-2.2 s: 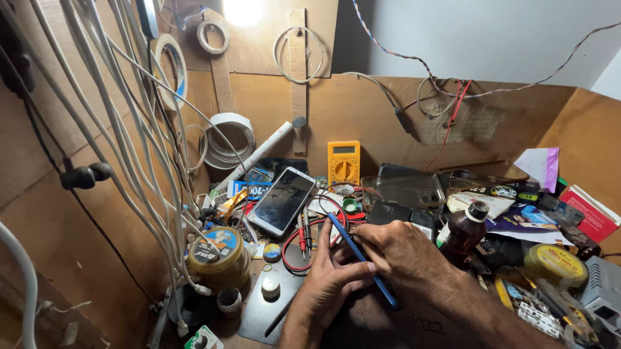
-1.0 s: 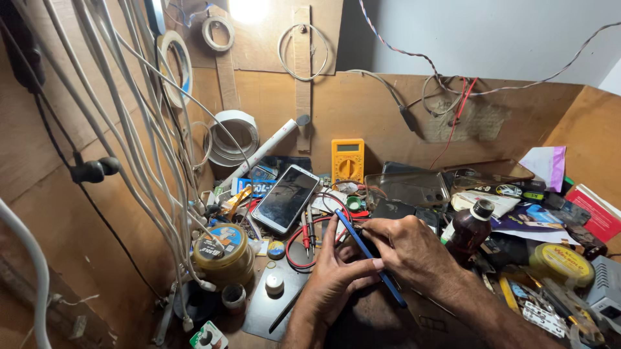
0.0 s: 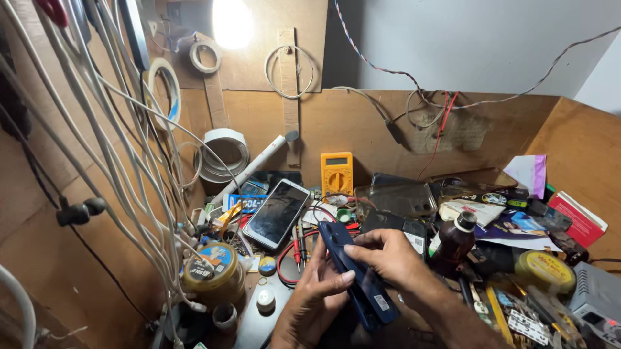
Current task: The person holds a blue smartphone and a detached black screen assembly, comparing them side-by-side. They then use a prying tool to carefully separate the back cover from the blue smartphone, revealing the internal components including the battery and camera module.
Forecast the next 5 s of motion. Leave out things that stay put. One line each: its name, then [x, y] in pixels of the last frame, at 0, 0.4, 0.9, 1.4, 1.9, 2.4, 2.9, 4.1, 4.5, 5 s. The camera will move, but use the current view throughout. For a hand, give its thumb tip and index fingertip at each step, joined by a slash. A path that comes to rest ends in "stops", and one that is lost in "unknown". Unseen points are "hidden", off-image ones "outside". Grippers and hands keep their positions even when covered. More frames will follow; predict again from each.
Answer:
left hand: [351, 280]/[339, 225] [348, 267]/[342, 222] [345, 262]/[340, 224] [344, 261]/[342, 227] [332, 247]/[349, 229] [312, 237]/[351, 239] [313, 240]/[343, 241] [319, 243]/[350, 251] stops
right hand: [350, 249]/[351, 248] [352, 253]/[356, 246] [350, 253]/[361, 244] [353, 251]/[363, 239] [358, 250]/[361, 240] [352, 249]/[356, 243] [344, 232]/[346, 232] [336, 228]/[335, 225] stops

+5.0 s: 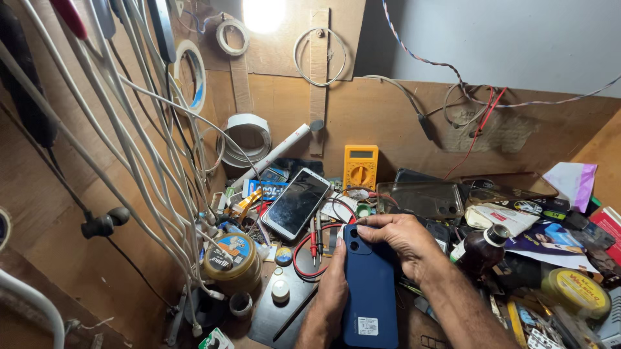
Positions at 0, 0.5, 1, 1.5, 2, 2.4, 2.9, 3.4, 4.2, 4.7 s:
blue phone back cover: [370, 286] [369, 286] [370, 286] [374, 278] [380, 276] [399, 278] [384, 272] [375, 273] stops
smartphone body: [369, 287] [368, 287] [369, 287] [371, 279] [371, 276] [389, 279] [379, 272] [372, 274] stops
left hand: [339, 242]/[371, 253] [338, 241]/[371, 254] [338, 241]/[372, 253] [342, 250]/[375, 259] [358, 250]/[382, 247] [415, 313]/[383, 229] [367, 248]/[382, 226] [369, 252]/[382, 245] [364, 252]/[374, 241] [365, 253]/[375, 240]
right hand: [360, 230]/[356, 224] [361, 229]/[357, 224] [362, 229]/[358, 224] [369, 225]/[366, 221] [376, 217]/[374, 216] [399, 221]/[390, 216] [387, 211]/[380, 213] [371, 217]/[368, 212] [366, 219]/[361, 211] [366, 220]/[362, 211]

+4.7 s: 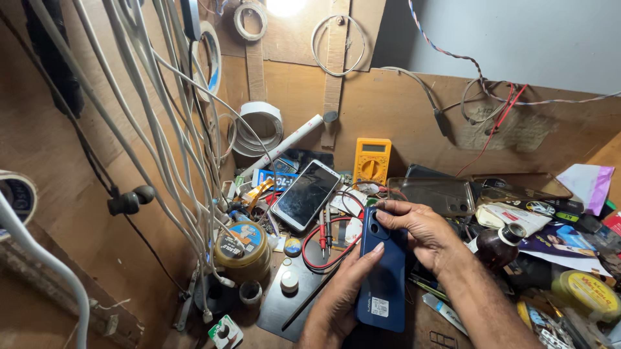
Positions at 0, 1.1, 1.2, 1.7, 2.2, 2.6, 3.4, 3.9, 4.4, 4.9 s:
blue phone back cover: [383, 269] [390, 278] [386, 281] [393, 260] [380, 251] [353, 268] [356, 276] [351, 268] [347, 265] [342, 262]
smartphone body: [381, 270] [389, 279] [385, 282] [394, 271] [387, 284] [373, 278] [369, 283] [370, 281] [374, 279] [377, 281]
left hand: [380, 248]/[388, 235] [369, 239]/[396, 253] [369, 239]/[381, 239] [416, 276]/[366, 217] [401, 257]/[362, 215] [363, 241]/[340, 214] [364, 252]/[361, 243] [354, 251]/[354, 243] [350, 250]/[350, 236] [347, 247]/[343, 240]
right hand: [379, 215]/[375, 207] [392, 222]/[389, 217] [392, 224]/[388, 220] [393, 220]/[394, 227] [402, 245]/[404, 241] [384, 246]/[381, 251] [381, 251]/[376, 255] [384, 254]/[384, 265] [386, 254]/[383, 260] [389, 255]/[384, 259]

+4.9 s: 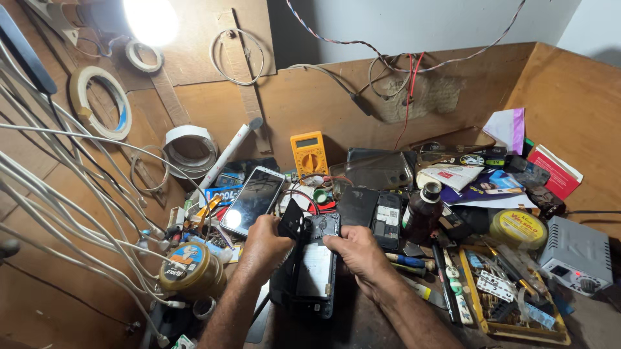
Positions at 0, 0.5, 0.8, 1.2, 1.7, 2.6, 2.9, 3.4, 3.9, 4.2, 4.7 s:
blue phone back cover: [287, 256] [281, 255] [277, 255] [274, 257] [272, 261] [290, 266] [292, 266] [291, 268] [282, 248] [280, 241] [258, 208]
smartphone body: [317, 266] [314, 267] [313, 267] [314, 269] [315, 269] [329, 277] [333, 276] [333, 275] [330, 268] [326, 269] [324, 266]
left hand: [288, 241]/[286, 235] [284, 244]/[286, 234] [287, 241]/[288, 233] [286, 243]/[286, 234] [282, 243]/[286, 235] [308, 227]/[304, 219] [306, 229]/[303, 221] [307, 227]/[304, 223] [284, 207]/[285, 203] [261, 205]/[265, 197] [231, 183]/[231, 173]
right hand: [324, 239]/[321, 244] [324, 239]/[320, 242] [325, 241]/[319, 243] [326, 241]/[321, 244] [327, 240]/[322, 241] [338, 221]/[327, 229] [340, 220]/[330, 230] [338, 219]/[335, 236] [341, 216]/[334, 230] [343, 215]/[333, 226] [348, 213]/[333, 221]

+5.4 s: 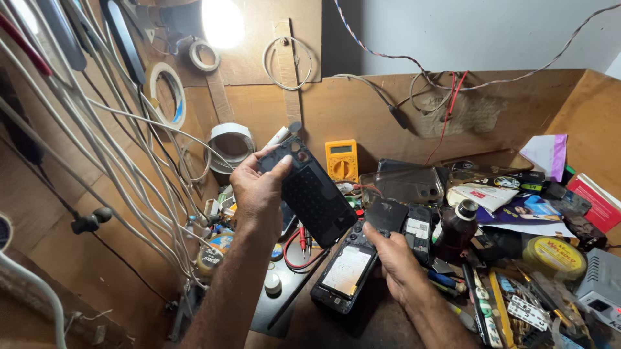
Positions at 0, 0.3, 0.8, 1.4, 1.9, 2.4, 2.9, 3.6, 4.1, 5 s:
blue phone back cover: [310, 193] [314, 200] [323, 205] [334, 212] [368, 215] [365, 223] [368, 224] [383, 217] [386, 216] [334, 221]
smartphone body: [349, 268] [347, 269] [345, 277] [342, 282] stops
left hand: [290, 160]/[283, 146] [297, 166]/[292, 150] [308, 166]/[302, 151] [324, 173]/[321, 160] [330, 191]/[318, 177] [346, 288]/[339, 276] [340, 287]/[337, 282] [299, 274]/[289, 246] [329, 257]/[334, 242] [323, 227]/[334, 231]
right hand: [366, 226]/[356, 233] [364, 231]/[366, 237] [373, 245]/[379, 246] [384, 218]/[387, 232] [379, 223]/[365, 226] [375, 227]/[364, 229] [377, 229]/[366, 229] [394, 218]/[381, 218] [395, 218]/[381, 219] [385, 242]/[382, 240]

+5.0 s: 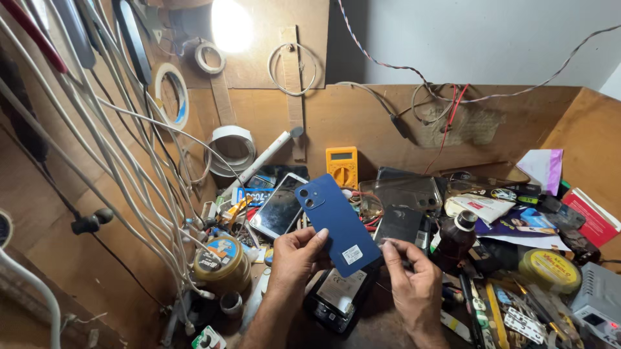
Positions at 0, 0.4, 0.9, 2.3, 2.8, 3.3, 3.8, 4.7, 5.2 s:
blue phone back cover: [338, 225] [345, 230] [349, 230] [403, 203] [410, 201] stops
smartphone body: [343, 287] [343, 287] [343, 287] [343, 287] [343, 287] [343, 287] [368, 267] [352, 245] [347, 243]
left hand: [325, 230]/[336, 234] [329, 234]/[340, 233] [332, 235]/[341, 229] [386, 199]/[387, 196] [393, 199]/[386, 196] [358, 213]/[352, 199] [374, 294]/[342, 253] [326, 219]/[341, 222] [319, 236]/[340, 228]
right hand: [387, 247]/[383, 245] [380, 251]/[377, 245] [381, 255]/[379, 253] [382, 276]/[389, 262] [379, 272]/[384, 263] [396, 246]/[422, 222] [387, 250]/[413, 226] [391, 253]/[379, 241] [396, 248]/[384, 240]

